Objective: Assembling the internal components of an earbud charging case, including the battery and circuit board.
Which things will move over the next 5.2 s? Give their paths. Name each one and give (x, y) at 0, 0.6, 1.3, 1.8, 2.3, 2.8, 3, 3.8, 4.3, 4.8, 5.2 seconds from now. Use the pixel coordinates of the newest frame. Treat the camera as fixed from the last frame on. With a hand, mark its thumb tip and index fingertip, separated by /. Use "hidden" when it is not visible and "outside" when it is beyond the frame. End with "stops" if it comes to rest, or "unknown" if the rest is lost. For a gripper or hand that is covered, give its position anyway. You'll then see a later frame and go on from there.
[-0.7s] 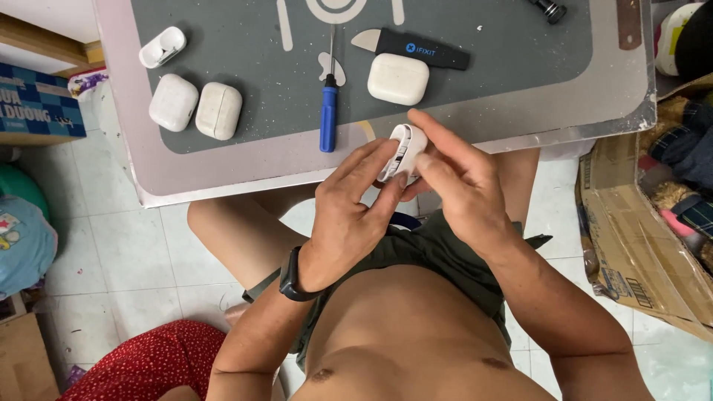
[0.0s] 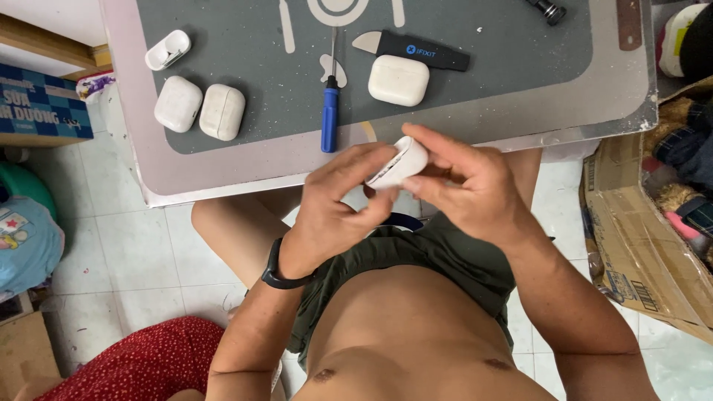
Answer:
white lidless earbud charging case: (399, 165) (387, 171) (383, 169) (358, 169) (269, 114) (253, 116) (238, 129) (255, 131) stops
blue-handled screwdriver: (331, 99) (331, 99) (331, 99) (331, 99) (331, 99) (331, 99) (331, 99) (375, 66) (336, 160) (333, 165) (328, 152)
left hand: (401, 190)/(397, 148) (395, 212)/(399, 148) (385, 194)/(397, 168) (348, 187)/(349, 150) (282, 135)/(273, 95) (265, 131)/(261, 103) (259, 137)/(256, 108) (266, 151)/(270, 119) (268, 150)/(268, 120) (275, 151)/(267, 118) (276, 154)/(262, 113)
right hand: (411, 182)/(411, 128) (411, 177)/(400, 146) (400, 167)/(398, 157) (404, 209)/(406, 175) (521, 183)/(499, 191) (372, 141)/(353, 129) (336, 130)/(308, 127) (319, 96)/(317, 99) (289, 153)/(289, 148) stops

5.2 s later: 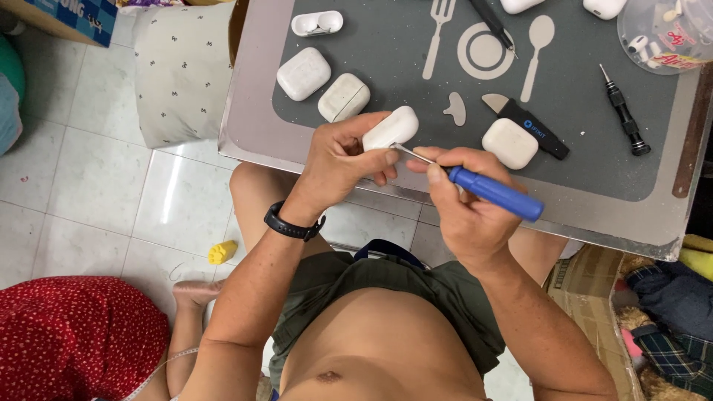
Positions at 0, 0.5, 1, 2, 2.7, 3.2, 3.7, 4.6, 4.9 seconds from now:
white lidless earbud charging case: (390, 130) (381, 133) (390, 142) (419, 147) (434, 175) (434, 184) (438, 192) (422, 181) (423, 179)
blue-handled screwdriver: (472, 183) (432, 117) (433, 107) stops
left hand: (398, 161)/(400, 121) (387, 155)/(400, 137) (399, 174)/(405, 140) (411, 167)/(410, 135) (424, 195)/(420, 159) (419, 195)/(420, 168) (429, 202)/(431, 178) (399, 162)/(407, 188) (403, 161)/(409, 187)
right hand: (437, 168)/(442, 166) (464, 105)/(440, 107) (404, 150)/(411, 118) (430, 159)/(442, 120) (453, 187)/(457, 146) (448, 193)/(450, 148) (434, 190)/(443, 163) (453, 163)/(428, 176) (455, 161)/(429, 177)

